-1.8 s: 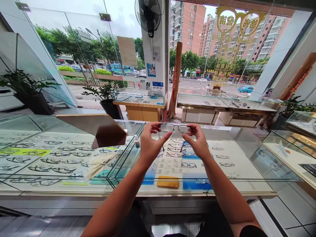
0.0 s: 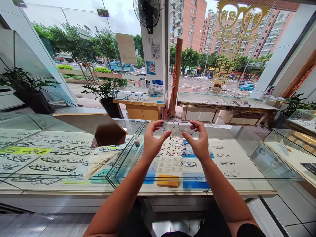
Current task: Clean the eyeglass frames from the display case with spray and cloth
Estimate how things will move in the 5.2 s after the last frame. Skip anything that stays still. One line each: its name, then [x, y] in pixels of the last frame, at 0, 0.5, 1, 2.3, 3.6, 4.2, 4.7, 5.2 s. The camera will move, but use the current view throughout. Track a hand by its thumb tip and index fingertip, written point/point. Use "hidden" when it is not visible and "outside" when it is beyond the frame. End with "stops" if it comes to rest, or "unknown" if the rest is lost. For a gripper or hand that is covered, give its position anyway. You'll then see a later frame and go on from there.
thin black-rimmed eyeglasses: [177, 127] [176, 127] [176, 127] [175, 125] [175, 132] [177, 131] [173, 129] [160, 135]
left hand: [171, 131]/[164, 122] [171, 130]/[162, 120] [171, 131]/[161, 121] [172, 129]/[165, 121] [176, 136]/[173, 126] [177, 135]/[177, 137] [172, 130]/[171, 133] [157, 134]/[157, 135]
right hand: [183, 132]/[190, 123] [183, 132]/[189, 122] [184, 132]/[189, 121] [188, 125]/[184, 123] [179, 133]/[179, 135] [179, 134]/[177, 133] [178, 135]/[175, 136] [185, 132]/[190, 138]

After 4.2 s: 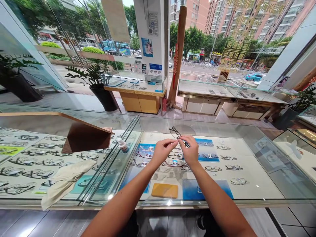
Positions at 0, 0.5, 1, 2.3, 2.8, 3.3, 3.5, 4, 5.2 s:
thin black-rimmed eyeglasses: [179, 137] [172, 135] [155, 137] [155, 140] stops
dark thin eyeglass frame: [175, 142] [175, 142] [175, 142] [175, 142] [175, 142] [175, 142] [175, 142] [177, 142] outside
white drawer: hidden hidden hidden [165, 222] [165, 206] [163, 226] [161, 236] stops
left hand: [178, 143]/[178, 143] [171, 135]/[170, 138] [152, 136]/[152, 137] [155, 208]/[153, 210] [149, 201]/[151, 203] unknown
right hand: [180, 140]/[178, 139] [179, 143]/[176, 144] [188, 136]/[195, 145] [200, 150]/[204, 156] [204, 165]/[207, 170] [206, 163]/[209, 168] [202, 156]/[205, 161] [179, 147]/[179, 145] outside

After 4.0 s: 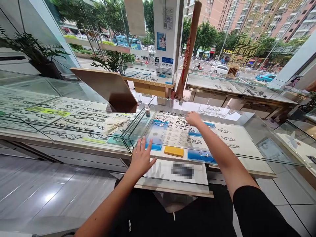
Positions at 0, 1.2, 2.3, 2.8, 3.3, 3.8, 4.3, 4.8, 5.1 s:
dark thin eyeglass frame: [184, 118] [173, 171] hidden hidden [181, 120] [181, 120] hidden hidden hidden
dark thin eyeglass frame: [183, 122] [183, 122] [183, 122] [183, 122] [183, 122] [183, 122] [183, 122] [170, 155] [175, 149]
left hand: [155, 157]/[151, 140] [152, 159]/[148, 143] [149, 162]/[144, 146] [147, 166]/[143, 149] [149, 162]/[144, 147] [151, 160]/[146, 144] stops
right hand: [186, 118]/[186, 118] [172, 177]/[172, 172] unknown

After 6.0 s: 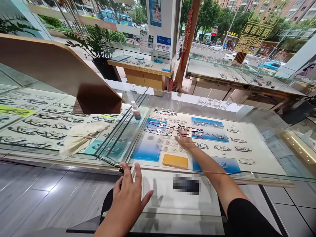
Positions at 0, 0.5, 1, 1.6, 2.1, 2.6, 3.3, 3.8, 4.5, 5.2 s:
dark thin eyeglass frame: [183, 130] [185, 136] stops
dark eyeglass frame with tag: [191, 130] [191, 130] [191, 130] [192, 132] [179, 170] [178, 139] stops
dark reddish eyeglass frame: [191, 136] [191, 136] [191, 136] [191, 136] [191, 136] [191, 136] [191, 136] [189, 135] [179, 199] [178, 148]
right hand: [176, 137]/[176, 129] [172, 141]/[175, 135] [184, 159]/[185, 158] [188, 134]/[189, 128] [174, 197]/[176, 175] [174, 145]/[178, 137] [170, 162]/[174, 155] [190, 144]/[192, 139] [183, 225]/[183, 203] [173, 157]/[177, 146]

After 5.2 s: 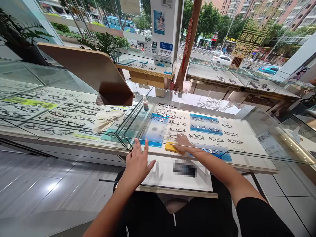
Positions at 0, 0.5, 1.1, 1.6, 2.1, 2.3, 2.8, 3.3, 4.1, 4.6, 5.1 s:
two purple eyeglass frames: [162, 117] [162, 117] [162, 117] [162, 118] [164, 117] [164, 118] [158, 164] [155, 143] [153, 138] hidden hidden
left hand: [152, 158]/[146, 140] [152, 157]/[146, 140] [148, 154]/[145, 142] [162, 120]/[166, 115] [162, 119]/[162, 119] [162, 121]/[161, 120] [150, 162]/[151, 163] [154, 143]/[154, 143] [152, 141]/[151, 141] unknown
right hand: [172, 144]/[177, 136] [173, 146]/[176, 140] [182, 148]/[183, 150] [206, 134]/[206, 129] stops

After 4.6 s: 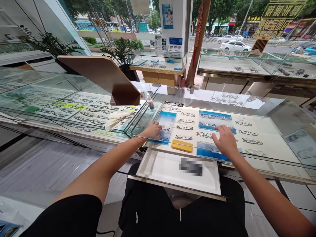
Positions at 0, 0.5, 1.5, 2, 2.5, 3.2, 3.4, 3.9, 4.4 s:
thin black-rimmed eyeglasses: [173, 105] [173, 105] [175, 105] [175, 109] [169, 162] [167, 121] stops

